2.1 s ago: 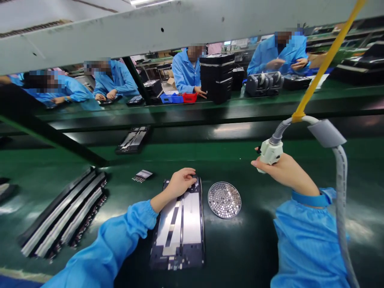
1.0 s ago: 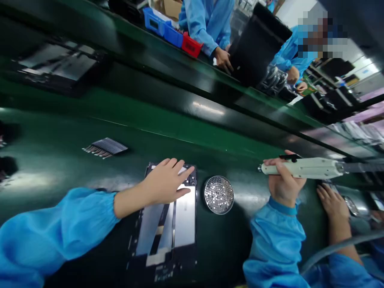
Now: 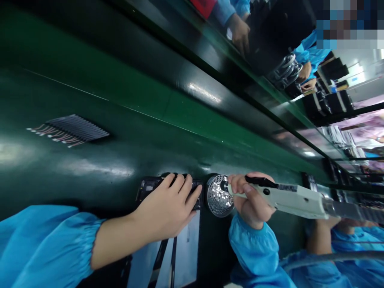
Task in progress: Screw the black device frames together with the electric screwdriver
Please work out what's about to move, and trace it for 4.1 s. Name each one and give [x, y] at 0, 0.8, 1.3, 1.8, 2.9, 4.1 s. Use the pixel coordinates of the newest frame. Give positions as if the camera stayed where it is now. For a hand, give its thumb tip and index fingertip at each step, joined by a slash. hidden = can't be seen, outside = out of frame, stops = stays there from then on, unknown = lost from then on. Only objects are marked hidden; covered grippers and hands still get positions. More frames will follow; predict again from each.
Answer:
white electric screwdriver: [285, 198] [279, 196] [285, 210] [278, 205] [282, 196] [276, 198]
right hand: [246, 186]/[253, 177] [246, 187]/[251, 176] [233, 193]/[238, 181] [229, 191]/[232, 181] [242, 184]/[249, 175] [234, 185]/[240, 181]

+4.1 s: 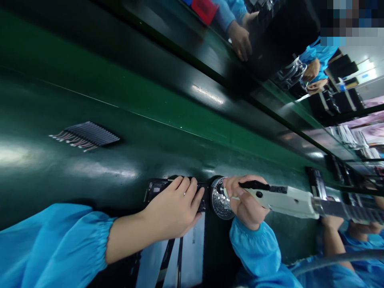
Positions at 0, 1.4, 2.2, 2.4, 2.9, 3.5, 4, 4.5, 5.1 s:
white electric screwdriver: [279, 199] [281, 240] [268, 240] [287, 228] [325, 190] [300, 172] [287, 163] [281, 163] [274, 163]
black device frame with silver panels: [173, 242] [173, 242] [173, 242] [173, 242] [173, 242] [169, 212] [201, 128] [196, 92] [196, 92]
left hand: [201, 210]/[202, 188] [203, 212]/[204, 188] [204, 212]/[203, 190] [204, 212]/[203, 188] [196, 212]/[201, 196] [157, 213]/[173, 193] [158, 143]/[172, 131] [177, 149]/[182, 138] [178, 151]/[183, 139]
right hand: [237, 186]/[243, 182] [225, 212]/[229, 203] [223, 216]/[226, 207] [246, 212]/[254, 199] [283, 171]/[289, 168] unknown

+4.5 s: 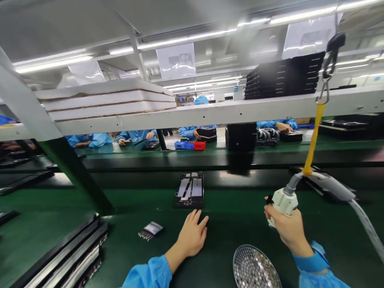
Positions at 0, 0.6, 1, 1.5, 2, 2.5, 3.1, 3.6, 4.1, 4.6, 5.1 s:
white electric screwdriver: [283, 203] [281, 206] [282, 209] [279, 223] [269, 226] [267, 226] [281, 224] [286, 212] [276, 209] [268, 206] [277, 200]
left hand: [204, 228]/[207, 217] [205, 229]/[207, 218] [205, 228]/[207, 217] [209, 227]/[210, 216] [210, 226]/[210, 215] [210, 226]/[210, 215] [210, 226]/[211, 215] [208, 226]/[209, 216] [206, 225]/[207, 215] [208, 215]/[206, 216] unknown
right hand: [264, 205]/[265, 202] [260, 206]/[264, 202] [260, 205]/[264, 200] [252, 224]/[254, 214] [246, 235]/[247, 224] [245, 233]/[246, 224] [253, 226]/[253, 215] [265, 216]/[266, 206] [257, 210]/[260, 205] [256, 210]/[257, 207] [274, 208]/[274, 205]

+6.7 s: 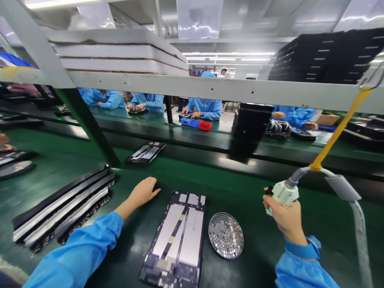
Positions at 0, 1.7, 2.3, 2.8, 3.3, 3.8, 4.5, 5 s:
white electric screwdriver: [283, 194] hidden hidden [287, 195] [289, 195] [289, 197] [224, 193] [220, 193]
small black wired component: hidden [183, 196] [189, 192] [194, 195] [204, 199] hidden hidden hidden
left hand: [159, 188]/[156, 187] [185, 198]/[184, 196] [281, 181]/[281, 178] [201, 196]/[202, 198] [208, 198]/[210, 199] [204, 213]/[209, 200] [207, 243]/[208, 221] [208, 243]/[209, 221]

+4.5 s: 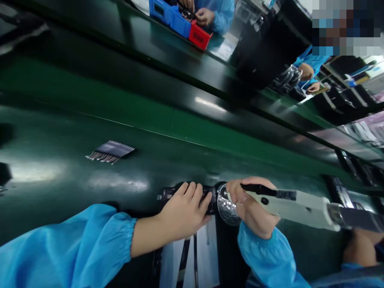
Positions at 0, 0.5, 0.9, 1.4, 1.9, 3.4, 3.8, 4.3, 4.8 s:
white electric screwdriver: [291, 206] [279, 202] [277, 202] [303, 211] [282, 201] [289, 229] [275, 227] [277, 228] [274, 225]
right hand: [240, 193]/[246, 185] [232, 192]/[237, 183] [232, 192]/[236, 187] [256, 196]/[262, 186] [244, 191]/[251, 184] [240, 210]/[245, 200] [231, 210]/[233, 202] [231, 210]/[234, 202] [227, 210]/[231, 203]

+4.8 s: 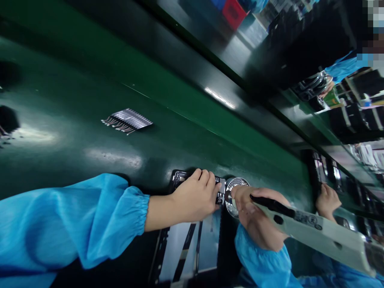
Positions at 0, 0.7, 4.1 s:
white electric screwdriver: [309, 227] [329, 221] [313, 181]
left hand: [219, 204]/[218, 182] [219, 204]/[218, 182] [202, 142]/[198, 140]
right hand: [248, 203]/[257, 197] [270, 201]/[282, 189] [290, 172]/[296, 168]

